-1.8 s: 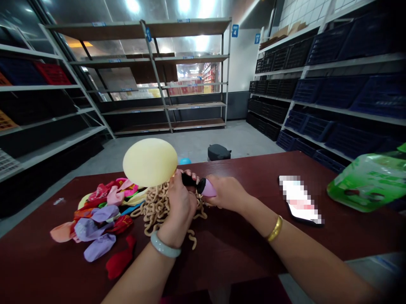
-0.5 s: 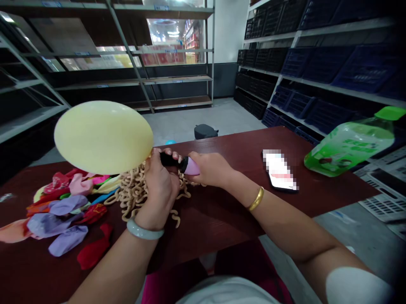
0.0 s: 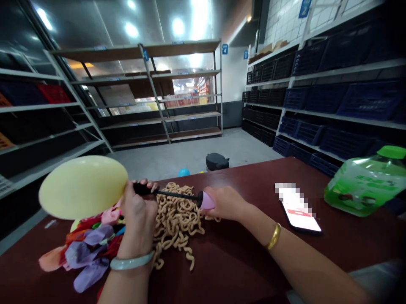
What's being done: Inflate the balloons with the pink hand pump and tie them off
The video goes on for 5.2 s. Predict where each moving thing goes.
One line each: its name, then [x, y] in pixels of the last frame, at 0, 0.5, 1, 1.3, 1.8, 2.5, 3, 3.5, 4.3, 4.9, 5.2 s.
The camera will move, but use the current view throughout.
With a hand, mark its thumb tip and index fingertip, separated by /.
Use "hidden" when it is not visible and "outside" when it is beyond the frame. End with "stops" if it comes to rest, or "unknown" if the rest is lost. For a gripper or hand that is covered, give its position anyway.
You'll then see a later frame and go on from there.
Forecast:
pale yellow balloon: [84, 187] [128, 182] [140, 180] [93, 185] [133, 181] [84, 188] [113, 183] [140, 178] [109, 182] [136, 180] [115, 184]
left hand: [139, 177]/[138, 182] [170, 180]/[171, 185] [177, 182]/[178, 187] [145, 176]/[144, 182] [176, 180]/[177, 185] [142, 177]/[142, 182] [160, 180]/[161, 184] [180, 181]/[181, 186] [157, 178]/[158, 183] [182, 182]/[183, 186] [161, 179]/[163, 185]

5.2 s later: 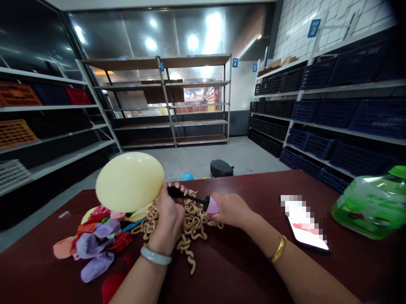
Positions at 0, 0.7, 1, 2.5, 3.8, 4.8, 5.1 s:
pale yellow balloon: [130, 182] [153, 181] [155, 181] [102, 185] [90, 185] [129, 174] [91, 184]
left hand: [170, 181]/[172, 187] [186, 185]/[188, 190] [189, 186]/[191, 191] [154, 179]/[157, 185] [145, 176]/[147, 183] [171, 180]/[171, 185] [146, 175]/[148, 182]

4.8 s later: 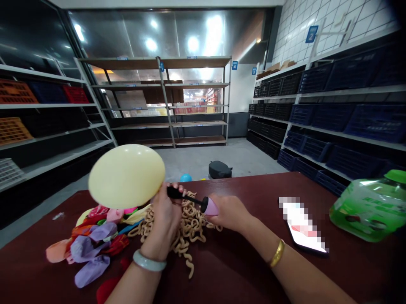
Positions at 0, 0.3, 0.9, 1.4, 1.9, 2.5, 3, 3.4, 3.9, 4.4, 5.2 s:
pale yellow balloon: [127, 176] [88, 185] [143, 185] [130, 181] [85, 184] [147, 180] [134, 181] [149, 169] [209, 170] [222, 161] [217, 162]
pink and black hand pump: [209, 206] [212, 205] [211, 206] [209, 207] [212, 204] [210, 206] [212, 207] [231, 198] [250, 217] stops
left hand: [170, 181]/[170, 186] [145, 176]/[147, 183] [188, 188]/[189, 192] [171, 183]/[171, 188] [145, 178]/[148, 183] [187, 187]/[189, 191] [172, 184]/[174, 188] [180, 185]/[178, 191] [220, 203]/[220, 217] [217, 199]/[219, 200] [218, 203]/[216, 207]
right hand: [207, 217]/[212, 205] [210, 215]/[215, 203] [207, 217]/[213, 206] [209, 217]/[213, 206] [210, 215]/[215, 202] [206, 216]/[208, 197] [210, 213]/[207, 197] [229, 203]/[229, 191] unknown

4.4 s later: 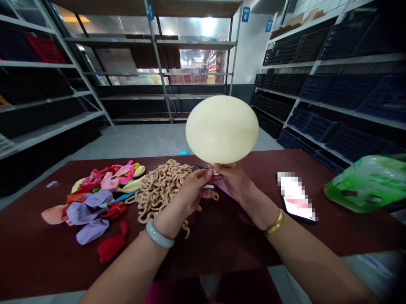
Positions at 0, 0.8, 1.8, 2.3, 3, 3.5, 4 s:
pale yellow balloon: [222, 130] [216, 132] [155, 140] [157, 137] [178, 135] [164, 135] [197, 125]
short piece of tan twine: hidden hidden [200, 183] [196, 165] [181, 162] [139, 161] [180, 163]
left hand: [214, 171]/[216, 172] [215, 176]/[213, 179] [166, 153]/[164, 159] [170, 152]/[171, 159] [184, 156]/[183, 162] [181, 157]/[177, 166] [187, 163]/[185, 169]
right hand: [211, 166]/[210, 164] [209, 169]/[209, 166] [198, 180]/[199, 182] [194, 132]/[191, 135] [185, 162]/[186, 162] [158, 149]/[160, 154] [179, 169]/[178, 170]

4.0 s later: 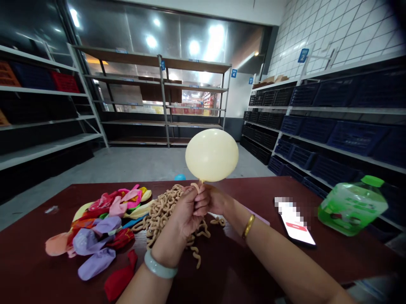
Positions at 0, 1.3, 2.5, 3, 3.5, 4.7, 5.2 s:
pale yellow balloon: [212, 155] [197, 162] [200, 158] [198, 157] [196, 158] [198, 166] [203, 163]
short piece of tan twine: [197, 187] [207, 196] [213, 192] [210, 193] [210, 194] hidden hidden
left hand: [205, 187]/[203, 192] [205, 193]/[207, 196] [212, 190]/[216, 193] [210, 194]/[214, 190] [209, 193]/[213, 195] unknown
right hand: [195, 193]/[192, 194] [212, 194]/[212, 195] [217, 188]/[217, 191] [215, 192]/[211, 193] [214, 192]/[214, 193] [222, 181]/[223, 182] [212, 189]/[211, 190]

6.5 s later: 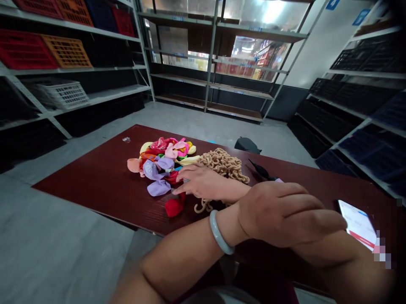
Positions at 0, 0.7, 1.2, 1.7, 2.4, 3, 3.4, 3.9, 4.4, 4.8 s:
pale yellow balloon: [235, 137] [231, 147] stops
pink and black hand pump: [273, 179] [273, 179] [275, 182] [276, 184] [269, 181] [276, 181] [279, 179] [281, 178] [280, 178] [264, 172]
red balloon: [174, 205] [237, 154] [231, 148] [225, 144] [219, 146] [225, 149] [227, 147] [230, 151] [231, 150] [215, 142]
left hand: [324, 228]/[337, 233] [264, 152]/[273, 175] [261, 153]/[271, 161] [235, 140]/[242, 141] [235, 141]/[241, 144] [254, 146]/[253, 148] [256, 148]/[259, 148] [267, 155]/[267, 153] [265, 152]/[265, 153] [246, 141]/[245, 145]
right hand: [189, 190]/[177, 198] [243, 148]/[241, 148] [265, 161]/[260, 161] [270, 187]/[277, 178] [266, 186]/[269, 168] [268, 185]/[271, 168] [268, 183]/[272, 165] [270, 182]/[274, 165] [268, 182]/[272, 165] [260, 186]/[265, 165]

